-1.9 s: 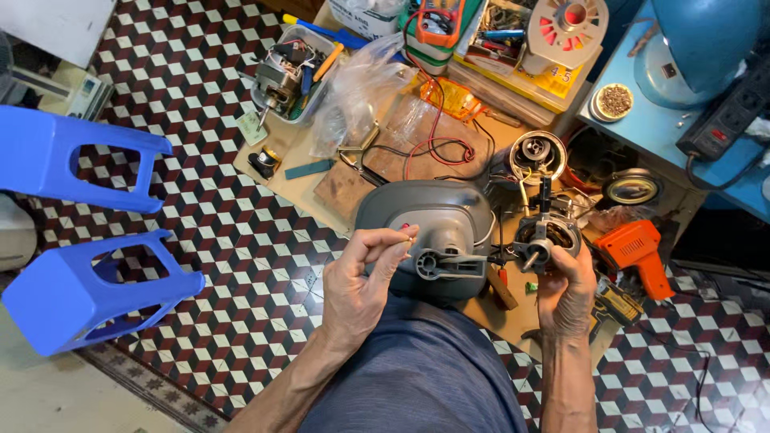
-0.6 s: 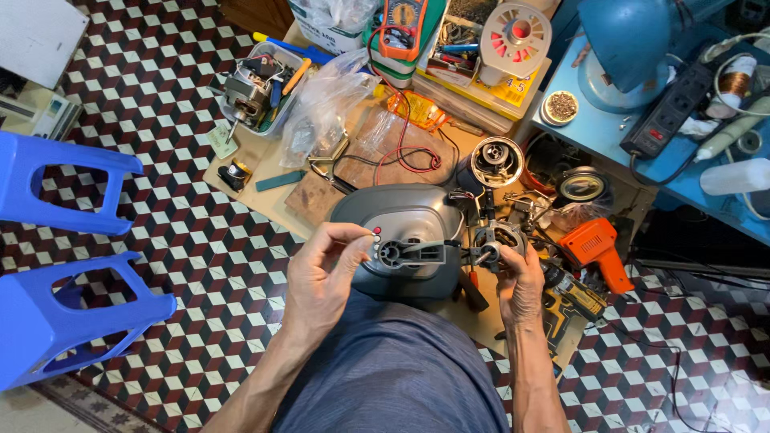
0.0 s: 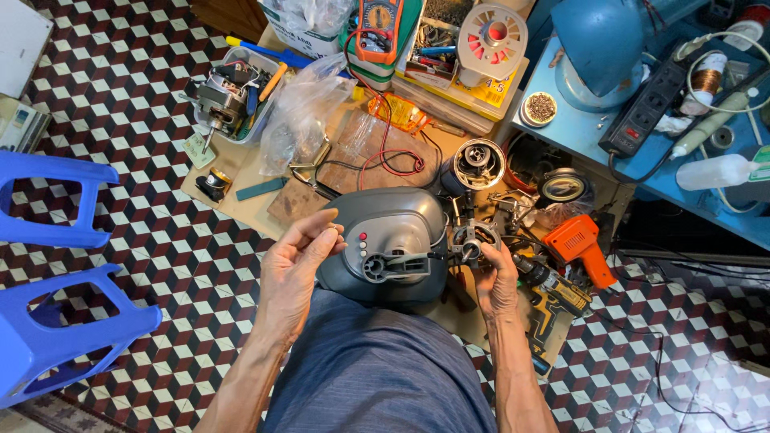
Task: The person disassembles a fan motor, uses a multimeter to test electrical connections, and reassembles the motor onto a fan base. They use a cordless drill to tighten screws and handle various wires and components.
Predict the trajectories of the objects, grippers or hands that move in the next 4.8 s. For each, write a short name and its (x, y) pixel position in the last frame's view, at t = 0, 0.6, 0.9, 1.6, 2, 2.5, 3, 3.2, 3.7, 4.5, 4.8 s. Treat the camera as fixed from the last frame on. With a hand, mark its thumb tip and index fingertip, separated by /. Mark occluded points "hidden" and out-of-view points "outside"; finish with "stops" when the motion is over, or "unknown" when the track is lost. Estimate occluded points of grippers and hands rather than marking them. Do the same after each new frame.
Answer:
metal fan motor with shaft: (474, 244) (464, 238) (467, 231) (469, 222) (466, 212) stops
left hand: (329, 236)/(333, 216) (345, 196)/(348, 202) (350, 199)/(353, 202) (337, 208)/(350, 209) (368, 244)/(367, 233) (368, 242)/(361, 232) (366, 242)/(367, 231) (362, 236)/(368, 225) (363, 240)/(367, 230) (344, 219)/(354, 206) (331, 216)/(344, 216)
right hand: (485, 247)/(482, 230) (477, 241)/(474, 228) (480, 235)/(476, 223) (482, 226)/(479, 215) (479, 215)/(476, 200) stops

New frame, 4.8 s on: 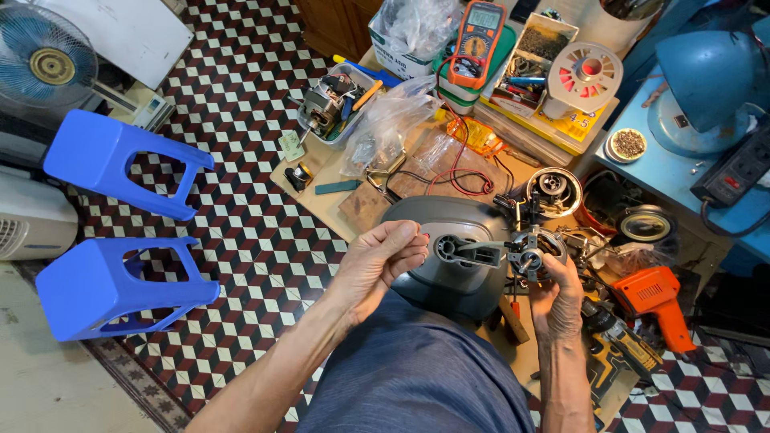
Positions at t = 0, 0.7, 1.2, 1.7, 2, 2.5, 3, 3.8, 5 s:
metal fan motor with shaft: (534, 253) (535, 251) (534, 250) (533, 251) (533, 251) (533, 249) (533, 249) (533, 251) (612, 312)
left hand: (405, 227)/(416, 230) (443, 249)/(447, 238) (445, 238)/(450, 230) (447, 238)/(450, 229) (448, 241)/(451, 233) (446, 233)/(451, 229) (443, 233)/(447, 227) (446, 232)/(440, 214) (435, 234)/(443, 225)
right hand: (549, 259)/(549, 245) (546, 258)/(546, 244) (546, 257)/(547, 242) (545, 258)/(547, 242) (544, 258)/(545, 242) (545, 258)/(544, 239) (542, 256)/(545, 239) (543, 260)/(545, 241) (640, 326)/(645, 287)

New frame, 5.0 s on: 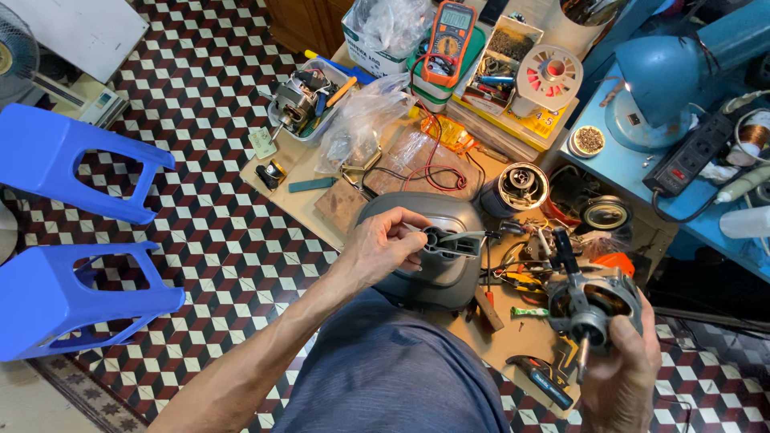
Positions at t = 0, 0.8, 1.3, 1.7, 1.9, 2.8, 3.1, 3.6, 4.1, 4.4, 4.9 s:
metal fan motor with shaft: (592, 306) (531, 325) (514, 302) (513, 288) (505, 271) (481, 247) (475, 245) (475, 240) (466, 229) stops
gray fan base with neck and buttons: (421, 248) (410, 209) (400, 206) (394, 202) (388, 197) (372, 197) (372, 199) (370, 192) (369, 200) (368, 201) (364, 204)
left hand: (423, 237)/(429, 228) (424, 238)/(437, 231) (426, 242)/(441, 233) (422, 240)/(439, 233) (421, 238)/(437, 231) (415, 232)/(438, 225) (417, 233)/(439, 224) (415, 245)/(425, 212) (430, 246)/(437, 214) stops
right hand: (619, 318)/(620, 281) (544, 324)/(558, 307) (503, 294)/(546, 290) (485, 278)/(554, 275) (472, 258)/(552, 256) (459, 210)/(517, 274) (456, 203)/(514, 257) (457, 191)/(505, 241) (439, 179)/(495, 242) (434, 181)/(492, 217) (434, 191)/(497, 210)

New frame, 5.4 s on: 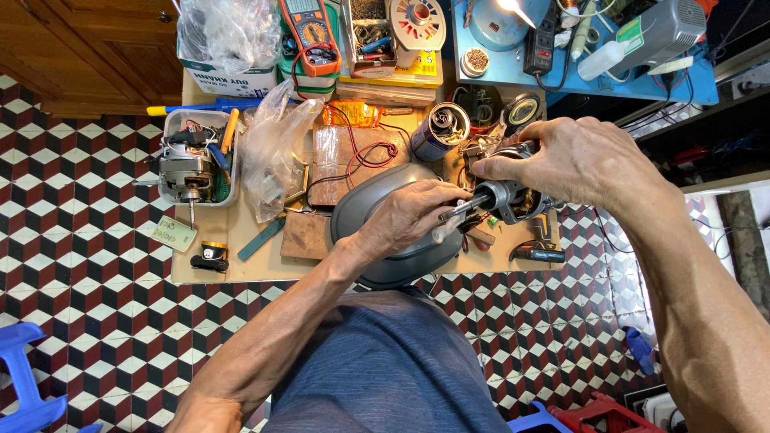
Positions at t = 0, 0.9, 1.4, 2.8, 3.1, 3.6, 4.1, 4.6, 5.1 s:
metal fan motor with shaft: (517, 192) (514, 192) (505, 187) (497, 182) (504, 177) (480, 178) (482, 176) (470, 175) (475, 179)
gray fan base with neck and buttons: (396, 224) (388, 228) (381, 225) (362, 210) (358, 204) (356, 204) stops
left hand: (454, 212)/(467, 192) (450, 196)/(464, 196) (452, 194)/(463, 197) (455, 224)/(443, 192) (448, 220)/(435, 194) (437, 221)/(434, 201) (439, 221)/(437, 202) stops
right hand: (477, 176)/(513, 154) (477, 178)/(529, 154) (474, 187)/(520, 142) (468, 182)/(519, 141) (473, 181)/(524, 137) (461, 168)/(482, 142) (467, 158)/(488, 143) (452, 175)/(467, 144) (470, 150)/(485, 145)

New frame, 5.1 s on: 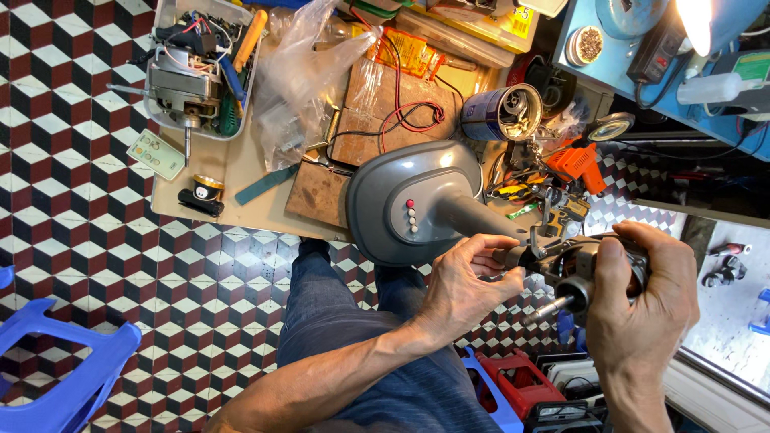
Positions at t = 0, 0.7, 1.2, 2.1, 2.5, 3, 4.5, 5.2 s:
metal fan motor with shaft: (596, 273) (597, 279) (629, 309) (542, 301) (506, 296) (472, 370) (391, 231) (443, 113)
gray fan base with neck and buttons: (419, 204) (428, 223) (460, 267) (518, 251) (505, 221) (509, 188) (502, 169) (511, 126)
left hand: (519, 275)/(514, 243) (520, 285)/(509, 248) (522, 287)/(500, 259) (528, 328)/(489, 279) (493, 307)/(459, 272) (458, 330)/(440, 269) (373, 200)/(380, 164) (482, 94)/(473, 87)
right hand: (612, 243)/(624, 235) (609, 247)/(625, 241) (618, 270)/(670, 250) (543, 267)/(547, 221) (525, 273)/(500, 227) (495, 291)/(518, 248) (465, 219)/(528, 167) (484, 195)/(496, 173)

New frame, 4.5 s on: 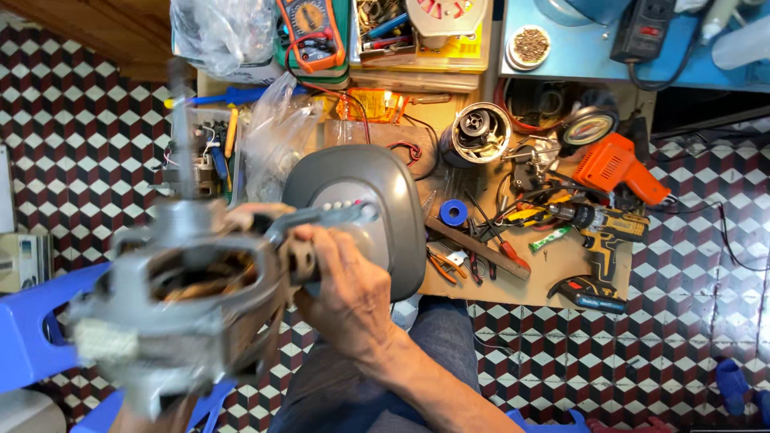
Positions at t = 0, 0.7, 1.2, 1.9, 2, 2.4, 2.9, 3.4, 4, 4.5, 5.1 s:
metal fan motor with shaft: (186, 307) (274, 190) (270, 215) (265, 236) (267, 233) (273, 208) (290, 194) (289, 184) (278, 190) (270, 186) (287, 186)
gray fan base with neck and buttons: (356, 219) (378, 171) (371, 154) (372, 155) (373, 155) (381, 148) (381, 148) (387, 160) (400, 150) (403, 150) (411, 152)
left hand: (204, 279)/(249, 240) (297, 166)/(329, 150) (295, 167)/(323, 158) (308, 165)/(334, 165) (309, 165)/(331, 161) (304, 167)/(326, 157) (314, 156)/(334, 143) (312, 152)/(334, 139) (293, 145)/(325, 134) (297, 138)/(327, 128) (303, 140)/(325, 133)
right hand: (289, 281)/(306, 228) (456, 225)/(463, 198) (454, 223)/(454, 208) (448, 228)/(444, 220) (449, 226)/(446, 220) (453, 213)/(454, 205) (448, 207)/(451, 191) (456, 189)/(462, 187) (383, 156)/(373, 148) (372, 150)/(378, 118) (376, 154)/(385, 125)

